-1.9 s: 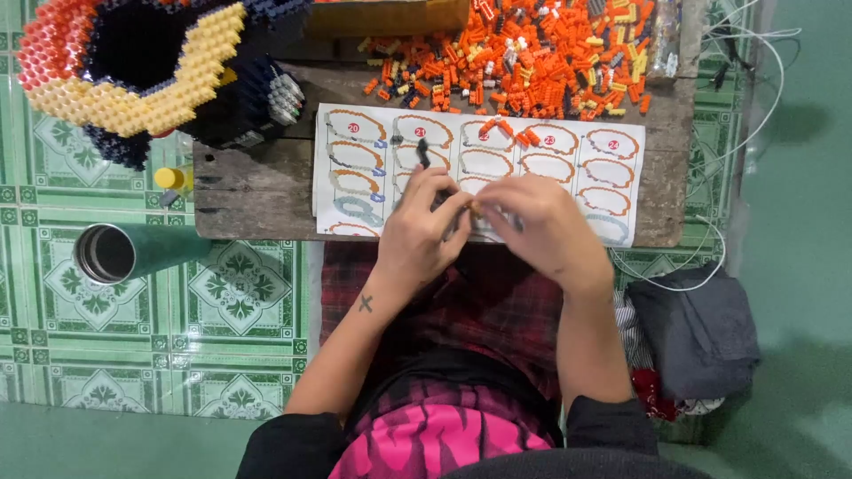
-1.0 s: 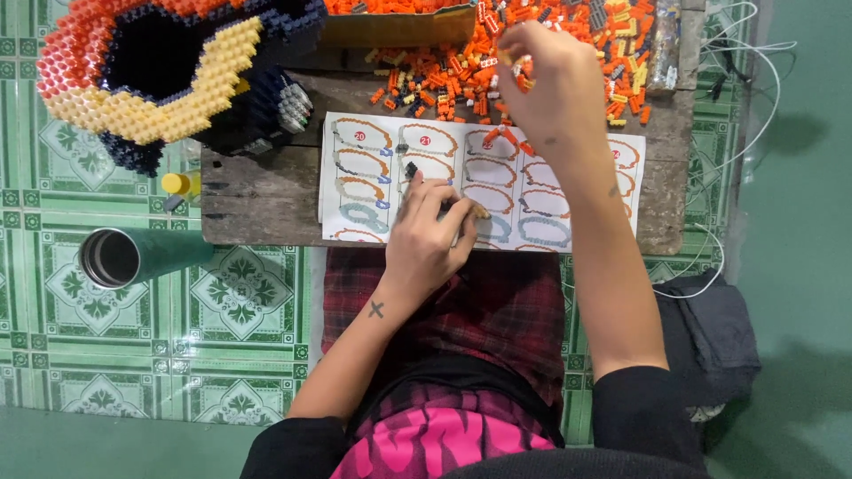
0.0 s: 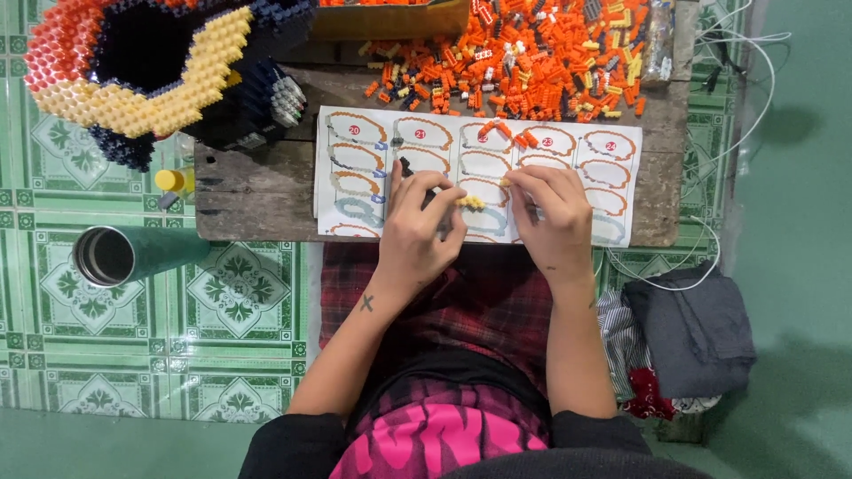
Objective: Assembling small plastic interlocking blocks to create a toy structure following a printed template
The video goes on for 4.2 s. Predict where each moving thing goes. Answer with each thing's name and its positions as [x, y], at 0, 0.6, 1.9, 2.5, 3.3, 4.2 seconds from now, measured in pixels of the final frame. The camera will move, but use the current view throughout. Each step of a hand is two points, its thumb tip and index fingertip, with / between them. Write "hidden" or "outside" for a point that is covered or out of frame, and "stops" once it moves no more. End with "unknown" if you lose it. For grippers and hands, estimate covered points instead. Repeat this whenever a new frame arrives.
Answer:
small yellow block: [506, 182] [505, 183] [495, 191] [480, 209] stops
right hand: [514, 184]/[507, 175] [509, 185]/[507, 182] [493, 201]/[492, 192] [487, 214]/[485, 217] stops

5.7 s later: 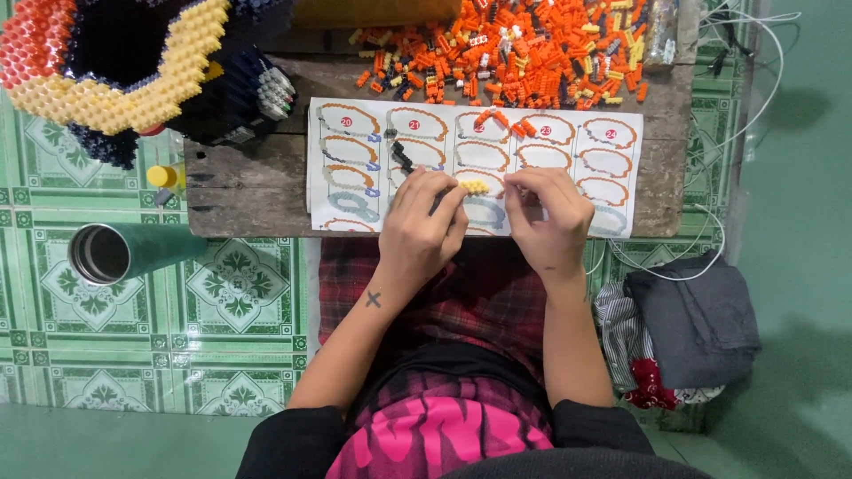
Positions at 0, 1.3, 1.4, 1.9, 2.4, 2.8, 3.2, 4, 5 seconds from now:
left hand: [460, 199]/[465, 190] [434, 202]/[439, 174] [438, 208]/[434, 176] [448, 216]/[435, 175] [444, 218]/[441, 175] [445, 218]/[442, 174] stops
right hand: [511, 180]/[504, 180] [506, 196]/[479, 183] [503, 197]/[477, 184] [462, 215]/[449, 184] [462, 217]/[451, 187] [464, 217]/[453, 185] [468, 214]/[461, 183] [472, 213]/[468, 187] [476, 208]/[470, 183]

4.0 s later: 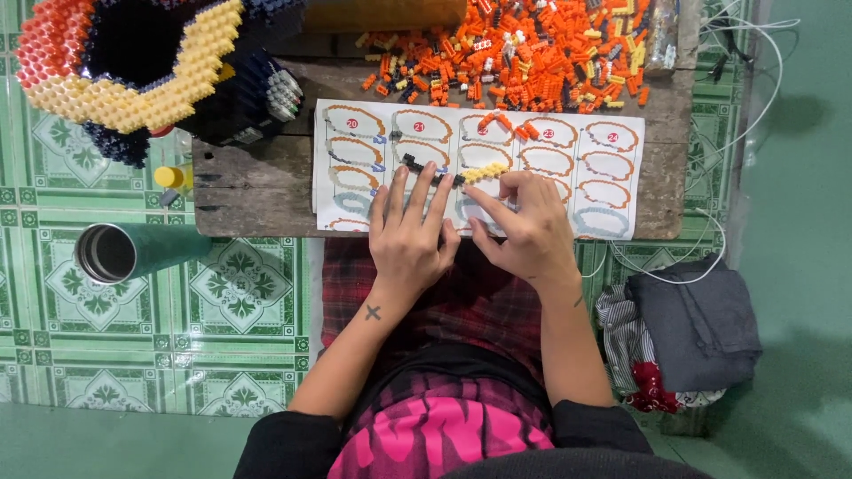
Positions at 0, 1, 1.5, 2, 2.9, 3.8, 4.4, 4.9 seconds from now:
right hand: [474, 214]/[470, 189] [478, 209]/[472, 185] [483, 207]/[481, 183] [485, 204]/[485, 182] [502, 191]/[498, 180] [504, 187]/[499, 166] [412, 79]/[405, 88] [422, 90]/[427, 97]

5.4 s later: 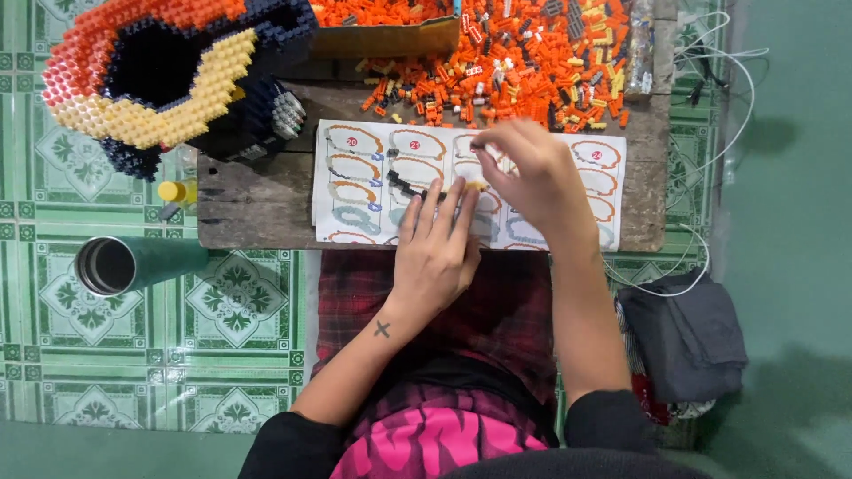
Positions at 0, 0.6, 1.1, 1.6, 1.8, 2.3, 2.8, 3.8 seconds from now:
small dark block: [474, 146] [490, 187] [489, 187] [488, 187] [486, 187] [492, 190] [492, 190] hidden
small dark block: hidden hidden hidden hidden hidden [556, 106] [557, 111] [490, 201]
right hand: [479, 150]/[472, 140] [496, 190]/[492, 187] [496, 190]/[494, 189] [495, 191]/[492, 190] [490, 190]/[492, 190] [554, 111]/[564, 103] [562, 115]/[561, 111] [498, 203]/[492, 203]

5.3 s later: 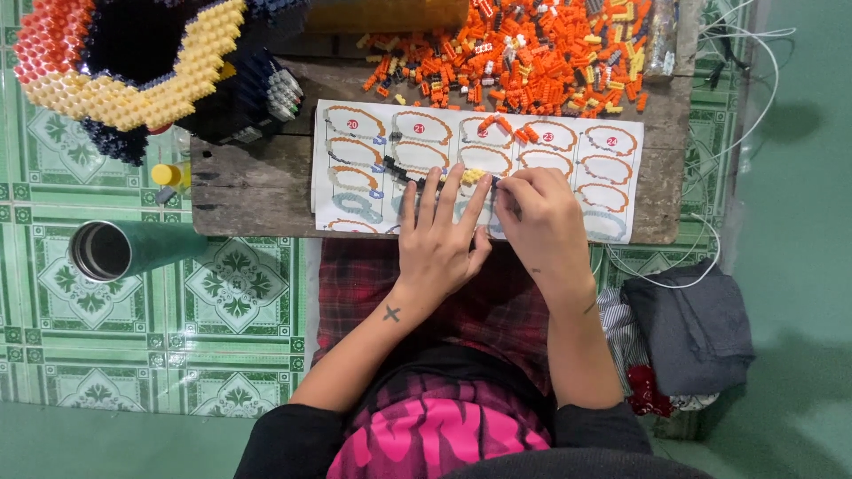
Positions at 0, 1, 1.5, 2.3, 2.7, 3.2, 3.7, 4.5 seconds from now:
small dark blue block pair: hidden hidden hidden [376, 75] [381, 75] [386, 71] [423, 80] [431, 89]
left hand: [480, 227]/[490, 177] [478, 226]/[488, 177] [402, 145]/[403, 133] [382, 82]/[374, 80] [381, 78]/[377, 71] [383, 75]/[380, 61] [412, 93]/[420, 73] [422, 103]/[429, 87]
right hand: [507, 191]/[502, 187] [501, 192]/[500, 190] [500, 195]/[501, 191] [420, 69]/[419, 76] [429, 77]/[429, 81] [429, 77]/[421, 69] [422, 91]/[427, 81] [621, 60]/[627, 59]

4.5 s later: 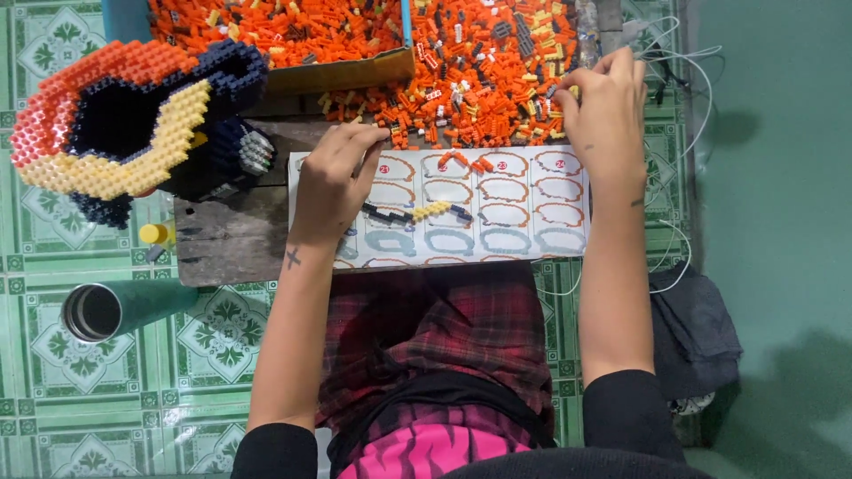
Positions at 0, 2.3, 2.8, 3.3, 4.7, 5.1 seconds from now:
small dark blue block pair: [386, 134] [418, 176] stops
small dark gray block: [551, 92] [488, 144] [483, 173] [475, 194] [463, 220] [462, 220]
right hand: [558, 92]/[564, 90] [493, 147]/[488, 143] [490, 180]/[487, 173] [481, 192]/[476, 189] [471, 221]/[471, 223] [471, 222]/[469, 222]

